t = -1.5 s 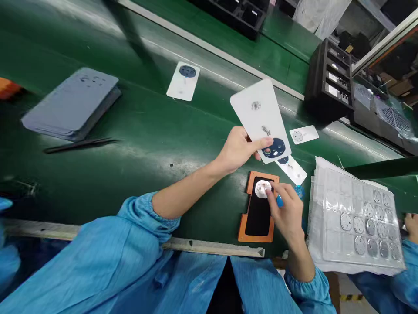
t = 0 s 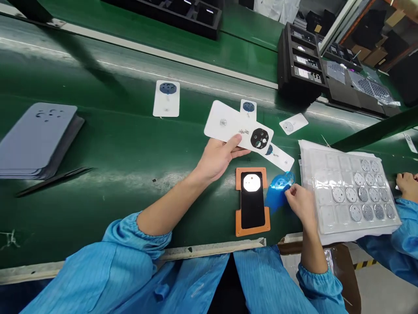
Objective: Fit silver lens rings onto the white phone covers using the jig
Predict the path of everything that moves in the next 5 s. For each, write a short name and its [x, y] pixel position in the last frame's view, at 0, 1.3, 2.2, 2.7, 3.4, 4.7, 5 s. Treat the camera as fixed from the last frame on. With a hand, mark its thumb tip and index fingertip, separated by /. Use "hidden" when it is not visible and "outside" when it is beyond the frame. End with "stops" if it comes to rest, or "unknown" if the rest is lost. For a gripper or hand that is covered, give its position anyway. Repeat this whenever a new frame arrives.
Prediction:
white phone cover: [238, 128] [254, 205] [253, 207] [253, 205] [295, 185] [261, 147] [276, 119]
left hand: [241, 134]/[243, 126] [240, 201]/[249, 188] [241, 205]/[250, 193] [241, 210]/[250, 194] [278, 190]/[280, 190] [262, 166]/[259, 161] [234, 124]/[228, 120]
right hand: [291, 191]/[292, 197] [264, 195]/[252, 181] [265, 202]/[253, 188] [265, 209]/[254, 191] [294, 187]/[295, 184] [256, 158]/[259, 160] [251, 121]/[258, 124]

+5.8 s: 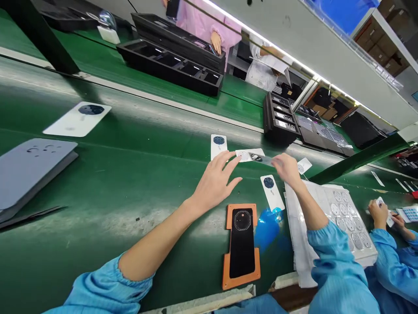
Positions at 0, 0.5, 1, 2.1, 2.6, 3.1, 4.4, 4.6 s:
white phone cover: [261, 159] [270, 174] [243, 162] [222, 175] [246, 190] [256, 197] [253, 238] [252, 236]
left hand: [240, 176]/[242, 163] [250, 180]/[244, 180] [238, 163]/[233, 160] [245, 174]/[247, 177] [252, 190]/[259, 183] [257, 203]/[265, 185] [237, 238]/[246, 228] [236, 237]/[245, 226]
right hand: [271, 166]/[270, 165] [337, 188]/[336, 190] [343, 191]/[345, 193] [254, 210]/[250, 206] [259, 189]/[257, 192] [261, 189]/[259, 191] [260, 237]/[248, 226] [259, 237]/[248, 226]

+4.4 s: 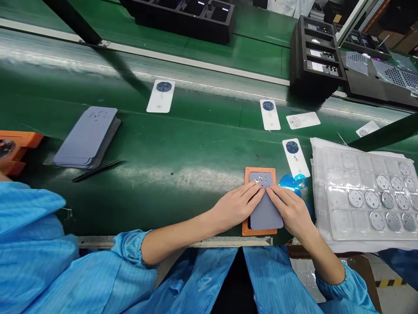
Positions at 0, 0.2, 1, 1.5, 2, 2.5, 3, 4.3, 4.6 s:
white phone cover: [265, 202] [265, 202] [263, 204] [286, 192] [293, 178] [268, 117] stops
white phone cover: [270, 114] [270, 114] [270, 114] [270, 114] [270, 114] [270, 114] [270, 114] [234, 102] [220, 96]
silver lens ring: hidden hidden hidden hidden hidden hidden hidden [391, 186] [342, 179]
left hand: [252, 199]/[262, 191] [251, 197]/[261, 189] [249, 202]/[258, 189] [256, 198]/[261, 173] [273, 182]/[275, 185] [208, 81]/[202, 81] [207, 84]/[206, 85] [246, 116]/[244, 115] [231, 100]/[231, 98]
right hand: [276, 201]/[264, 190] [275, 201]/[264, 189] [273, 204]/[261, 185] [283, 196]/[278, 191] [293, 178]/[287, 173] [241, 122]/[244, 124] [288, 129]/[299, 123] [383, 185]/[389, 180] [344, 185]/[339, 179]

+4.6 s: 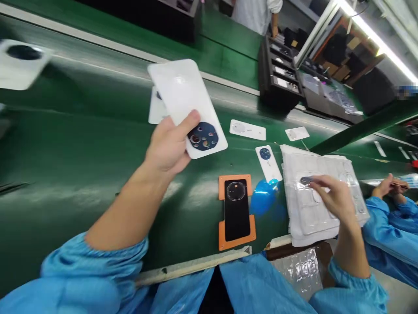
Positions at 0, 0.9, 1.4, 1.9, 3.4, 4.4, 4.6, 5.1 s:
white phone cover: [188, 106] [236, 140] [244, 158] [253, 165] [240, 210] [237, 212] [236, 211] [272, 189]
silver lens ring: [306, 181] [230, 193] [230, 193] [230, 193] hidden hidden hidden hidden
left hand: [202, 111]/[200, 107] [243, 149]/[244, 154] [246, 160]/[254, 152] [252, 172]/[260, 157] [224, 207]/[236, 199] [221, 220]/[232, 204] [222, 224]/[233, 206] [254, 197]/[257, 198]
right hand: [307, 185]/[303, 181] [254, 168]/[252, 165] [255, 160]/[252, 162] [256, 160]/[254, 165] [251, 202]/[240, 194] [250, 215]/[237, 198] [251, 216]/[237, 205] [275, 194]/[275, 191]

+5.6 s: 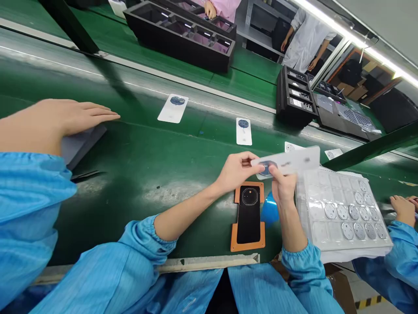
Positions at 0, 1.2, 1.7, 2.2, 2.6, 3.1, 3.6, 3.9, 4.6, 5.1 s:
white phone cover: [286, 162] [287, 138] stops
white phone cover: [244, 131] [260, 157] [247, 138] [231, 115] [226, 115] [247, 142] [264, 162] [267, 167] [271, 172] [254, 157]
silver lens ring: [266, 167] [281, 138] stops
silver lens ring: hidden hidden [356, 213] [340, 201] [250, 195] stops
blue protective film: hidden hidden hidden [233, 148] [241, 143] [250, 167] hidden hidden hidden [285, 181]
left hand: [267, 170]/[259, 164] [251, 162]/[251, 163] unknown
right hand: [273, 162]/[276, 159] [274, 161]/[268, 155] [352, 217]/[355, 211] [341, 204]/[344, 201] [252, 203]/[245, 197] [261, 185]/[258, 185] [269, 170]/[269, 173] [272, 169]/[270, 172] [274, 171]/[273, 171] [290, 186]/[288, 187]

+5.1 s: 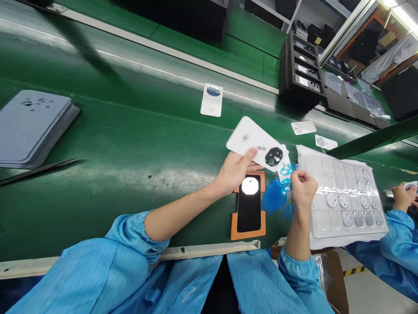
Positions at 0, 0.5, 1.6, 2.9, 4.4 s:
white phone cover: [256, 145] [255, 208] [251, 207] [296, 186] [284, 120]
blue protective film: [287, 171] [286, 185] hidden hidden hidden
left hand: [259, 148]/[264, 147] [245, 203]/[260, 194] [236, 204]/[247, 191] [281, 192]/[285, 193] [231, 113]/[230, 113]
right hand: [293, 176]/[291, 177] [282, 201]/[279, 192] [261, 201]/[250, 189] [292, 186]/[278, 184] [258, 122]/[260, 128]

